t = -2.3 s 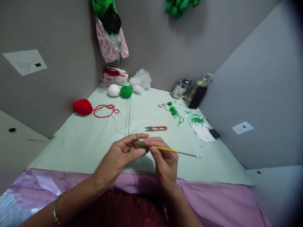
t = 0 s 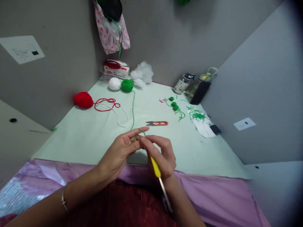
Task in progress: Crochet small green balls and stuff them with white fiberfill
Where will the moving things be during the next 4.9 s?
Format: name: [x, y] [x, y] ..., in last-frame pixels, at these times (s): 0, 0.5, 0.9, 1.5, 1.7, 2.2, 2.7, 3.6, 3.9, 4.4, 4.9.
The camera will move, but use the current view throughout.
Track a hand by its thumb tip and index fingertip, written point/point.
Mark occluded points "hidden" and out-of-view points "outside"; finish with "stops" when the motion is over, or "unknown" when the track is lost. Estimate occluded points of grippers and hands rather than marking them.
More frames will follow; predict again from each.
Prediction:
yellow-handled crochet hook: [156, 168] [181, 142] [173, 136] [180, 148] [169, 171] [161, 172] [175, 168] [159, 173] [183, 148] [169, 158] [175, 138]
right hand: [148, 146]/[142, 141] [163, 139]/[156, 137] [162, 135]/[155, 136] [161, 145]/[153, 143] [151, 151]/[145, 147] [150, 150]/[144, 146] [154, 151]/[149, 145] [149, 149]/[142, 145] [165, 142]/[157, 142] [154, 145]/[148, 141] [163, 137]/[155, 137]

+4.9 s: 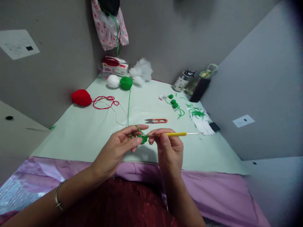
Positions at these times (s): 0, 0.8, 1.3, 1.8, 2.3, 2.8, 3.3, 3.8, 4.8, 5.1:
yellow-handled crochet hook: [174, 134] [182, 141] [178, 146] [176, 133] [152, 170] [169, 150] [182, 140] [180, 141] [177, 151] [174, 147]
small green crochet piece: [143, 139] [141, 137] [141, 136] [144, 139] [143, 138] [143, 137] [141, 138] [142, 139] [145, 141] [148, 143]
left hand: [146, 137]/[149, 128] [144, 134]/[145, 123] [145, 134]/[148, 126] [145, 137]/[147, 127] [146, 137]/[147, 125] [149, 139]/[148, 124] [145, 135]/[146, 126] [146, 136]/[144, 134] [148, 139]/[147, 121] [152, 144]/[146, 117]
right hand: [162, 133]/[154, 134] [164, 137]/[156, 136] [158, 139]/[153, 135] [164, 133]/[157, 134] [146, 147]/[139, 142] [149, 142]/[145, 136] [165, 136]/[159, 135] [163, 136]/[157, 137] [158, 143]/[151, 141] [155, 140]/[150, 139]

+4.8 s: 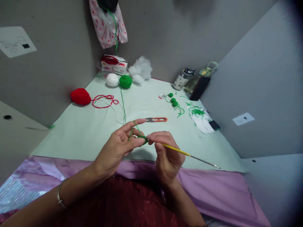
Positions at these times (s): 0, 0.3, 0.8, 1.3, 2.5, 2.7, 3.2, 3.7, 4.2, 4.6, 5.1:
yellow-handled crochet hook: [176, 149] [174, 145] [179, 133] [155, 167] [177, 133] [179, 143] [180, 138] [179, 144] [175, 132] [179, 152] [156, 168]
small green crochet piece: [144, 139] [148, 141] [145, 138] [144, 138] [143, 138] [140, 137] [143, 138] [139, 135] [143, 138] [140, 137] [143, 138]
left hand: [147, 138]/[146, 119] [151, 143]/[145, 115] [147, 137]/[145, 118] [148, 137]/[146, 121] [144, 136]/[147, 126] [144, 137]/[146, 126] [145, 136]/[147, 122] [144, 132]/[147, 124] [144, 136]/[147, 125] [141, 137]/[145, 126] [147, 139]/[146, 122]
right hand: [157, 142]/[150, 140] [154, 139]/[149, 138] [166, 133]/[159, 134] [148, 145]/[141, 140] [165, 133]/[157, 133] [159, 139]/[152, 135] [164, 135]/[156, 135] [159, 137]/[154, 134] [165, 132]/[157, 132] [156, 146]/[150, 139] [148, 144]/[143, 139]

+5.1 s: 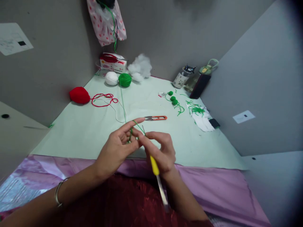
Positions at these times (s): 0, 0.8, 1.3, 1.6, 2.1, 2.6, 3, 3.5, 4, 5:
yellow-handled crochet hook: [155, 166] [178, 143] [174, 130] [171, 154] [171, 141] [173, 139] [175, 132] [152, 167] [171, 144] [176, 139]
left hand: [146, 138]/[146, 120] [143, 131]/[147, 124] [143, 135]/[146, 124] [144, 136]/[145, 121] [146, 136]/[147, 122] [144, 134]/[146, 122] [141, 133]/[145, 123] [145, 135]/[145, 120] [147, 136]/[146, 120] [142, 136]/[145, 124]
right hand: [148, 143]/[141, 137] [158, 136]/[152, 132] [164, 130]/[155, 131] [151, 144]/[143, 138] [154, 136]/[147, 133] [158, 134]/[151, 133] [163, 132]/[154, 133] [145, 144]/[137, 139] [149, 138]/[143, 133] [158, 137]/[150, 133]

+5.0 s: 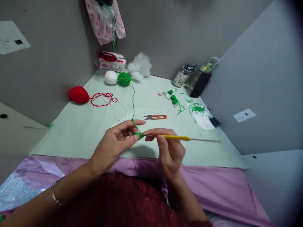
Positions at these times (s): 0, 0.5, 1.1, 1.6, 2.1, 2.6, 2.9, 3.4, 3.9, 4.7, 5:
yellow-handled crochet hook: [176, 137] [177, 137] [175, 135] [174, 130] [165, 157] [155, 158] [184, 135] [181, 136] stops
left hand: [142, 135]/[145, 123] [144, 134]/[146, 121] [144, 134]/[146, 121] [143, 136]/[146, 122] [144, 135]/[147, 123] [145, 133]/[146, 119] [141, 130]/[143, 118] [143, 132]/[142, 130] [145, 132]/[142, 131] stops
right hand: [158, 135]/[150, 132] [160, 134]/[151, 133] [160, 133]/[153, 132] [162, 131]/[154, 131] [150, 142]/[143, 137] [144, 141]/[139, 135] [168, 130]/[163, 130] [164, 131]/[158, 132] [164, 132]/[158, 133] [163, 133]/[156, 133] [163, 134]/[156, 133]

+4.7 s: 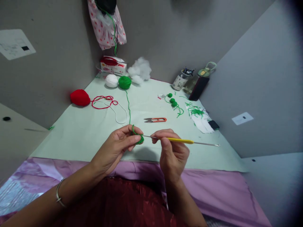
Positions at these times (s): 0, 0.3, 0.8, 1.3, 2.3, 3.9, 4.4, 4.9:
yellow-handled crochet hook: [179, 140] [179, 141] [171, 144] [178, 133] [225, 146] [202, 144] [222, 139] [260, 147]
small green crochet piece: [140, 140] [140, 140] [143, 140] [152, 140] [221, 162] [188, 157] [205, 145] [209, 159]
left hand: [144, 136]/[142, 135] [144, 136]/[142, 135] [149, 139]/[147, 129] [152, 133]/[152, 130] [178, 95]/[185, 85] [185, 110]/[186, 104] [185, 124]/[183, 114] unknown
right hand: [162, 136]/[156, 136] [162, 137]/[156, 136] [154, 138]/[148, 137] [171, 132]/[162, 133] [238, 149]/[224, 152] [200, 144]/[191, 147] [214, 136]/[205, 136] [248, 144]/[224, 147]

